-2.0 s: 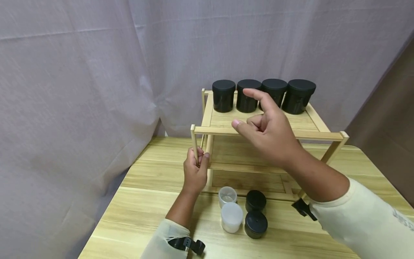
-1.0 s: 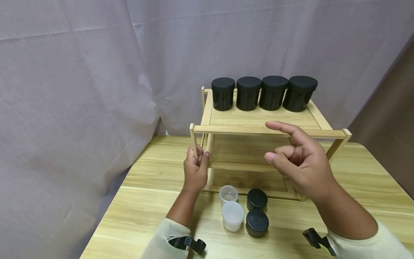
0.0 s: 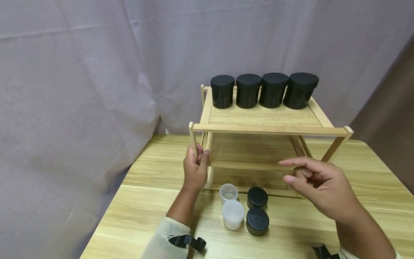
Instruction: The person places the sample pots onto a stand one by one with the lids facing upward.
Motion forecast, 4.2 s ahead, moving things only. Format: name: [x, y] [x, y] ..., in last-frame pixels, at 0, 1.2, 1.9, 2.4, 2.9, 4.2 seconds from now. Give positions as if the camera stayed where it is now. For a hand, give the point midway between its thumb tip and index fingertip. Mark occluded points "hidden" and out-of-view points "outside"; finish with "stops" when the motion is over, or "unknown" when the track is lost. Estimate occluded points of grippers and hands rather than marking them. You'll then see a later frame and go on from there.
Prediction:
right hand: [291, 172] [277, 193] [269, 195] [268, 194] stops

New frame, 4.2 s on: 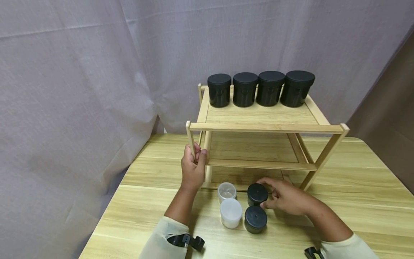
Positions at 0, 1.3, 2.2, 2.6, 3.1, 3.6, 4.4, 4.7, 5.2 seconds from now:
black lidded sample pot: [257, 194] [262, 192] [267, 188] [267, 186] [268, 187] [271, 183] [286, 166] [294, 160] [308, 145]
right hand: [263, 193] [268, 193] [272, 189] [273, 187] [274, 186] [279, 181] [299, 167] [308, 161] [322, 148]

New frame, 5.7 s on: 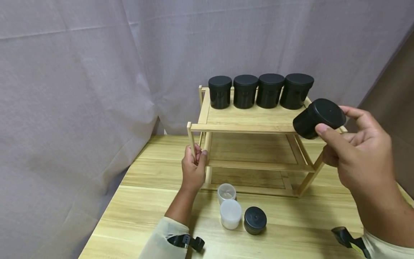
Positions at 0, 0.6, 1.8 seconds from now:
black lidded sample pot: [318, 119] [310, 104] [305, 108]
right hand: [329, 121] [321, 100] [311, 103]

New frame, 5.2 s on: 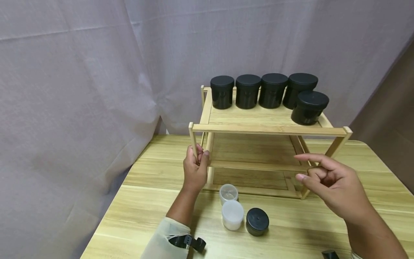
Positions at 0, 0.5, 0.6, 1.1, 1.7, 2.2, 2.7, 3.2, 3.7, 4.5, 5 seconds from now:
black lidded sample pot: [257, 222] [257, 222] [257, 222] [257, 222] [257, 222] [257, 222] [257, 222] [257, 222] [258, 222] [258, 218] [264, 210]
right hand: [303, 167] [292, 175] [289, 178] [277, 193] [269, 204] [265, 215] [264, 219] [265, 223] [265, 222] [264, 215] [270, 207]

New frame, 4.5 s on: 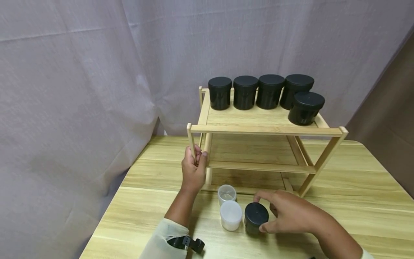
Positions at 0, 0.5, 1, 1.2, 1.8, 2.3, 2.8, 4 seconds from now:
black lidded sample pot: [256, 218] [262, 209] [272, 204] [275, 202] [282, 183] [280, 164] [281, 146] [278, 105]
right hand: [262, 215] [268, 207] [277, 202] [280, 201] [289, 180] [291, 162] [294, 141] [286, 98]

